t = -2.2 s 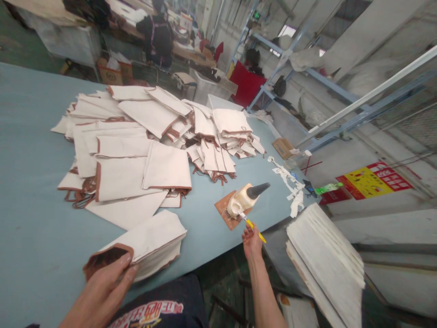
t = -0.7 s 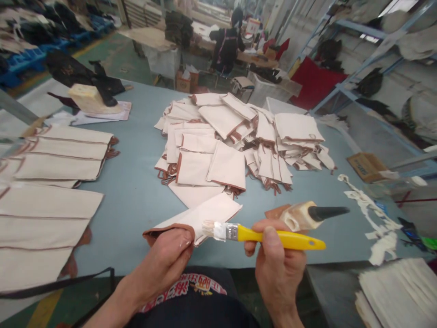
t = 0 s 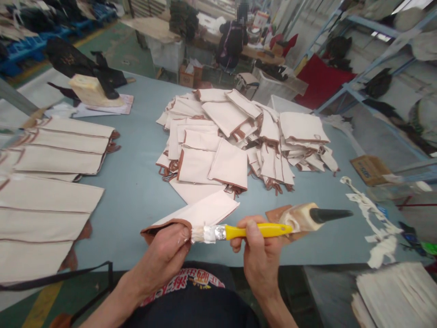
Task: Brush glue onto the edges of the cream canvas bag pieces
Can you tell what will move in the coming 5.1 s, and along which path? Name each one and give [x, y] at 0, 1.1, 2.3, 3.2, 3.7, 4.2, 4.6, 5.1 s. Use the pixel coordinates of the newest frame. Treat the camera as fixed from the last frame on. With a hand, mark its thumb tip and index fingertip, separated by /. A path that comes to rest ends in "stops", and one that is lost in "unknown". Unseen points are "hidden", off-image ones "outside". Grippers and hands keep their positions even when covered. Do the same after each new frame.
yellow-handled glue brush: [240, 232] [259, 230] [233, 226] [239, 231] [255, 247] [284, 277] [262, 278] [249, 223]
cream canvas bag piece with brown trim: [193, 219] [186, 215] [189, 219] [195, 251] [201, 275] [207, 284] [204, 276] [199, 262]
left hand: [184, 235]/[189, 251] [185, 239]/[194, 248] [184, 236]/[193, 245] [197, 243]/[201, 234] [198, 268]/[204, 251] [202, 268]/[205, 251] [202, 265]/[204, 246] [197, 246]/[207, 237]
right hand: [251, 222]/[238, 231] [262, 216]/[252, 226] [239, 213]/[233, 224] [239, 224]/[230, 225] [255, 253]/[243, 246] [286, 281]/[266, 265] [261, 285]/[245, 269] [242, 214]/[233, 207]

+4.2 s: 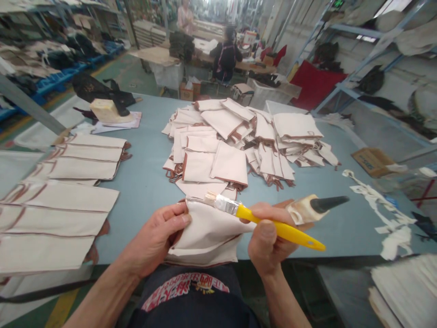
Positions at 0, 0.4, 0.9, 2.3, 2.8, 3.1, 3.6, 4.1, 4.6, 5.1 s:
yellow-handled glue brush: [261, 220] [244, 219] [238, 192] [237, 228] [250, 202] [254, 207] [250, 227] [233, 226] [243, 196] [244, 186]
cream canvas bag piece with brown trim: [207, 233] [204, 230] [201, 223] [195, 208] [203, 220] [206, 225] [203, 235] [201, 236] [204, 230] [209, 219]
left hand: [201, 218]/[205, 215] [202, 219]/[205, 213] [198, 208]/[208, 210] [198, 226]/[193, 237] [202, 213]/[202, 217] [199, 211]/[200, 214] [197, 219]/[206, 219] [200, 220]/[206, 221] [197, 211]/[206, 213] [198, 231]/[191, 247]
right hand: [261, 220]/[249, 215] [242, 222]/[233, 217] [232, 185]/[225, 182] [231, 220]/[225, 224] [253, 194]/[242, 203] [257, 198]/[247, 207] [237, 223]/[230, 221] [226, 220]/[220, 223] [236, 191]/[229, 190] [241, 180]/[236, 181]

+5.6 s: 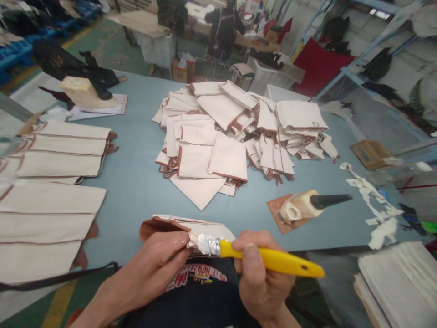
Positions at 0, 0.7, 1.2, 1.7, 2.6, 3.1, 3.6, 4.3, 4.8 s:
yellow-handled glue brush: [253, 255] [247, 256] [248, 218] [241, 209] [226, 202] [248, 191] [244, 244] [249, 254] [263, 253]
cream canvas bag piece with brown trim: [188, 233] [192, 220] [204, 235] [202, 237] [202, 241] [212, 230] [181, 240] [190, 239] [216, 258]
left hand: [189, 251]/[195, 257] [194, 234]/[192, 250] [200, 225]/[205, 223] [199, 226]/[207, 224] [201, 225]/[210, 224] [199, 247]/[200, 262] [188, 249]/[186, 266] [196, 250]/[201, 264] [206, 257]/[209, 254]
right hand: [242, 245]/[232, 248] [234, 242]/[224, 245] [243, 209]/[232, 215] [236, 208]/[226, 210] [220, 197]/[212, 194] [244, 184]/[236, 185] [238, 238]/[226, 243] [243, 249]/[227, 253] [263, 241]/[245, 246]

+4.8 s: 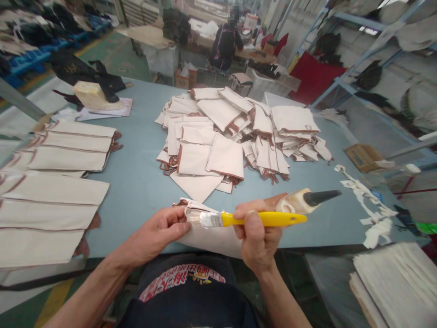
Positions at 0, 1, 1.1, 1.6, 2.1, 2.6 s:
yellow-handled glue brush: [246, 219] [235, 222] [234, 219] [259, 229] [264, 234] [258, 225]
cream canvas bag piece with brown trim: [208, 231] [202, 233] [204, 231] [207, 226] [208, 222] [187, 205]
left hand: [199, 227]/[203, 230] [192, 223]/[194, 224] [193, 223]/[195, 224] [192, 220]/[197, 220] [191, 219]/[193, 229] [182, 225]/[187, 237]
right hand: [246, 208]/[232, 216] [232, 216]/[222, 218] [228, 218]/[218, 222] [245, 227]/[234, 224] [255, 229]/[244, 225] [242, 218]/[233, 223]

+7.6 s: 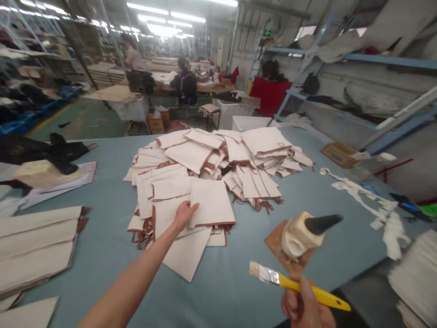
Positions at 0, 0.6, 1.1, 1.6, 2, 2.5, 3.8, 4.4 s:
yellow-handled glue brush: [298, 287] [322, 313] [274, 326] outside outside outside outside outside
cream canvas bag piece with brown trim: [212, 202] [205, 262] outside outside outside outside outside outside
left hand: [201, 204]/[199, 201] [211, 261]/[208, 264] outside outside outside outside outside outside
right hand: [302, 276]/[290, 279] [310, 309]/[289, 289] [263, 320]/[246, 299] outside outside outside/[275, 326] outside outside

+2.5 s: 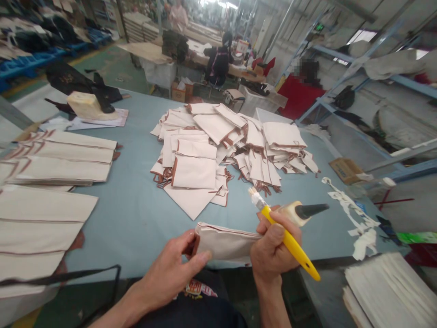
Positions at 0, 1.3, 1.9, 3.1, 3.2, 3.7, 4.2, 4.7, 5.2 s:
yellow-handled glue brush: [283, 232] [247, 241] [242, 244] [284, 260] [276, 270] [277, 273] [257, 273] [247, 249] [252, 209]
cream canvas bag piece with brown trim: [224, 244] [199, 239] [213, 252] [204, 234] [204, 231] [210, 225] [206, 220] [199, 216] [195, 229]
left hand: [209, 248]/[206, 256] [197, 234]/[206, 233] [200, 237]/[207, 232] [196, 255]/[202, 275] [197, 254]/[203, 273] [197, 247]/[202, 266] [194, 243]/[200, 259] [191, 241]/[197, 253] [191, 251]/[197, 268]
right hand: [276, 226]/[270, 215] [233, 230]/[223, 233] [228, 235]/[220, 238] [268, 255]/[256, 255] [263, 267]/[248, 268] [260, 275]/[245, 275] [248, 256]/[236, 263] [235, 237]/[226, 243] [243, 205]/[236, 202]

